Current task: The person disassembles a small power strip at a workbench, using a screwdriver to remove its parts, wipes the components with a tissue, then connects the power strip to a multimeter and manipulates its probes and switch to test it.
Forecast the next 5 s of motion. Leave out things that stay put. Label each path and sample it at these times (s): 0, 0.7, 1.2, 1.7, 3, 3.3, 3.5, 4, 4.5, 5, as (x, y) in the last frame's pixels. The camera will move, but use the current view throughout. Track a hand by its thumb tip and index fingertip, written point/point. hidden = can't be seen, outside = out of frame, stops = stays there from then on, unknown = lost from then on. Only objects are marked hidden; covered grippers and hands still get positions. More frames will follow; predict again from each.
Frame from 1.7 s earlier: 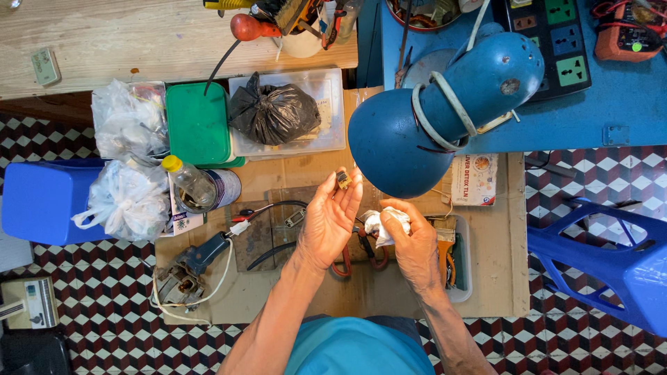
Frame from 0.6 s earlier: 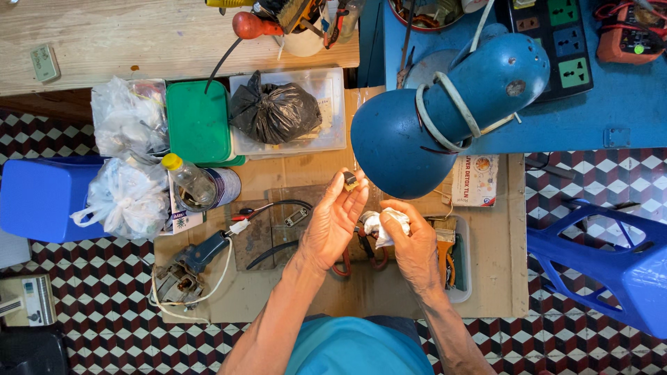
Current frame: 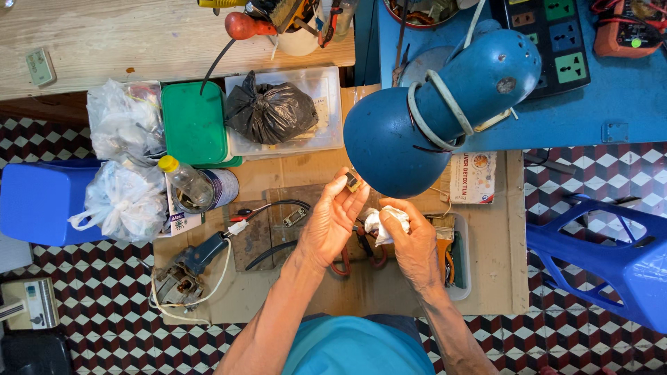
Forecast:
small black and brass switch: (353, 181) (357, 183) (375, 189) (377, 197) (384, 206) (377, 211) (379, 211) (366, 205) (370, 201) (353, 193)
crumpled white tissue: (386, 224) (377, 205) (393, 205) (412, 207) (400, 219) (391, 224) (394, 221) (394, 223) (380, 236) (394, 235)
left hand: (339, 179)/(346, 171) (343, 187)/(349, 173) (376, 199)/(374, 174) (380, 210)/(374, 185) (378, 221)/(379, 196) (375, 222)/(374, 200) (376, 223)/(375, 203) (353, 209)/(365, 189) (357, 206)/(369, 185) (340, 195)/(356, 174)
right hand: (384, 214)/(380, 204) (379, 199)/(381, 179) (384, 201)/(386, 183) (411, 202)/(412, 188) (410, 205)/(402, 200) (395, 212)/(389, 204) (392, 208)/(388, 206) (397, 213)/(399, 206) (375, 219)/(379, 214) (391, 222)/(394, 215)

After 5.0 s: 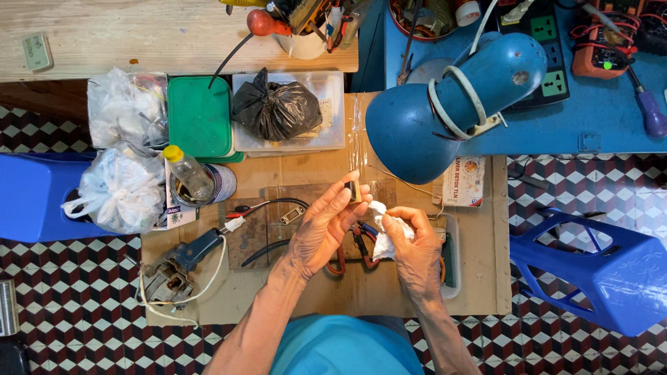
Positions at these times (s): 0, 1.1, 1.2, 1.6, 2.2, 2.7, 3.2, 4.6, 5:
small black and brass switch: (353, 192) (366, 202) (371, 204) (373, 208) (367, 194) (358, 194) (361, 199) (371, 209) (360, 216)
crumpled white tissue: (389, 233) (380, 230) (388, 234) (396, 217) (404, 204) (393, 215) (380, 217) (386, 235) (374, 229)
left hand: (342, 193)/(356, 175) (363, 212)/(364, 185) (365, 216)/(367, 190) (373, 223)/(374, 198) (366, 203)/(367, 181) (345, 192)/(360, 176) (347, 196)/(364, 184) (366, 216)/(372, 199) (351, 215)/(363, 202)
right hand: (386, 220)/(389, 215) (375, 223)/(378, 218) (386, 221)/(389, 217) (393, 210)/(396, 203) (404, 188)/(402, 182) (391, 205)/(389, 198) (377, 205)/(373, 196) (379, 216)/(373, 219) (368, 220)/(372, 217)

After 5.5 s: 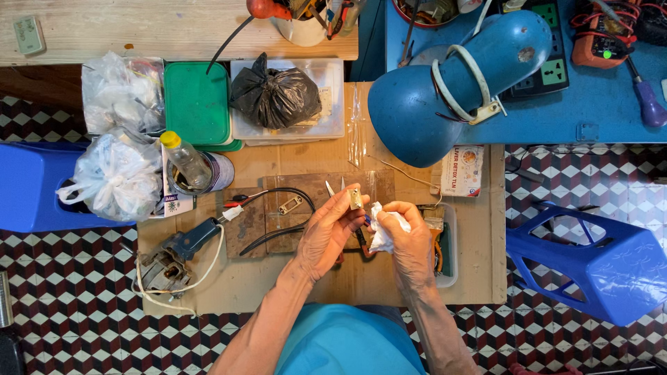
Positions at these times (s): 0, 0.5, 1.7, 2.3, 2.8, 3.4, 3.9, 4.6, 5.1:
small black and brass switch: (355, 198) (264, 203) (290, 238) (307, 257) (355, 240) hidden hidden hidden hidden
crumpled white tissue: (386, 227) (402, 232) (458, 268) (435, 228) stops
left hand: (343, 199)/(355, 186) (255, 203)/(261, 194) (294, 247)/(290, 230) (303, 265)/(300, 250) (347, 238)/(350, 224) (371, 236)/(373, 218) (424, 210)/(428, 203) (425, 200)/(423, 201) (428, 219)/(427, 221)
right hand: (384, 214)/(383, 209) (396, 219)/(393, 211) (469, 251)/(454, 243) (431, 226)/(443, 200) (473, 224)/(462, 229) (538, 177)/(513, 187) (535, 224)/(510, 227) outside outside

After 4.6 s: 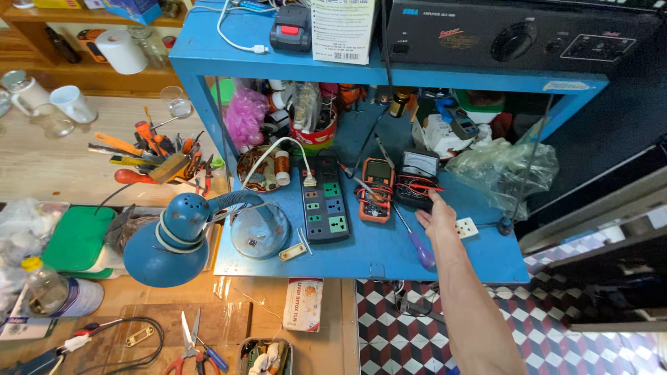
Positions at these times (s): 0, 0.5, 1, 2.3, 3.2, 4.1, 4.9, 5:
black analog multimeter: (417, 179) (419, 176) (430, 260) outside outside (51, 342) outside outside
red test probe: (424, 187) (424, 175) (439, 302) outside outside hidden outside outside
left hand: (275, 341)/(282, 344) (270, 362)/(278, 366) (269, 357)/(279, 352) outside outside/(1, 341) (37, 335)/(61, 345) (39, 372)/outside outside
right hand: (429, 176)/(428, 188) (426, 169)/(425, 177) (454, 305)/(466, 281) outside outside outside outside outside

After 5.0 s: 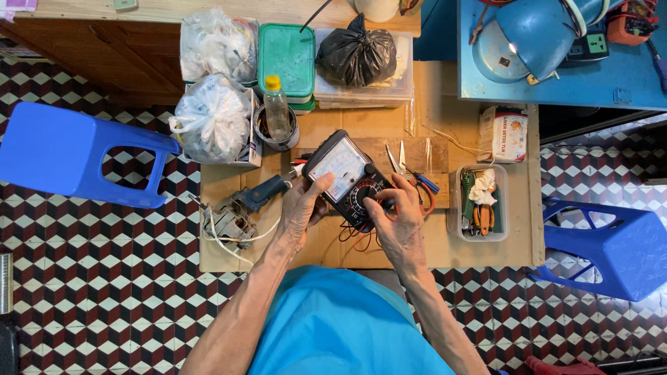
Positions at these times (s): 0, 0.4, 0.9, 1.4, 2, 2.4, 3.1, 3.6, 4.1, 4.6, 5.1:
black analog multimeter: (349, 181) (351, 185) (351, 186) (350, 188) (351, 186) (363, 181) (352, 158) (243, 56) (238, 176) (278, 232) (320, 211)
black test probe: hidden hidden hidden hidden hidden hidden (399, 233) (387, 242) (375, 250) hidden hidden
red test probe: (397, 255) (397, 255) (397, 255) (397, 255) (397, 255) (397, 255) hidden hidden (371, 246) (332, 199) (397, 237)
black power cord with white plug: (323, 163) (323, 163) (323, 163) (323, 163) (323, 163) (323, 163) (323, 163) (323, 163) (323, 163) (337, 161) (356, 146)
left hand: (327, 177)/(329, 186) (348, 199)/(336, 187) (344, 201)/(339, 191) (343, 204)/(338, 202) (337, 189)/(334, 191) (342, 161)/(345, 178) (333, 167)/(345, 176) (231, 90)/(250, 100) (230, 194)/(242, 195) (271, 246)/(274, 242) (315, 217)/(313, 216)
right hand: (370, 203)/(379, 195) (372, 197)/(380, 197) (373, 196)/(380, 206) (375, 198)/(376, 213) (404, 189)/(396, 196) (385, 202)/(376, 192) (347, 219)/(345, 196) (406, 256)/(405, 255) (380, 227)/(375, 224) (330, 179)/(324, 165) (401, 220)/(401, 224)

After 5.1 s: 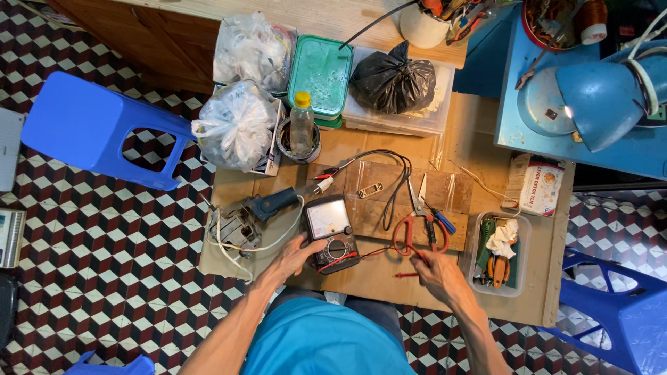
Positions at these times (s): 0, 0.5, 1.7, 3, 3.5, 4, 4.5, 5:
small black and brass switch: hidden hidden hidden (367, 249) (393, 263) (406, 266) (407, 268) (401, 268)
black analog multimeter: (331, 234) (342, 209) (346, 207) (346, 207) (346, 207) (345, 210) stops
black test probe: hidden hidden (368, 260) (355, 265) (379, 281) (398, 278) (398, 280) (390, 280)
left hand: (325, 241)/(323, 236) (344, 210)/(340, 205) (378, 279)/(377, 298) (358, 273)/(354, 271) (343, 251)/(337, 240) (331, 202)/(318, 199) (341, 197)/(336, 205) (331, 193)/(318, 180)
right hand: (414, 258)/(413, 261) (422, 302)/(421, 310) (377, 266)/(359, 262) (377, 259)/(366, 244) (403, 273)/(390, 261) (418, 276)/(405, 264) (418, 277)/(406, 266) (412, 277)/(400, 265)

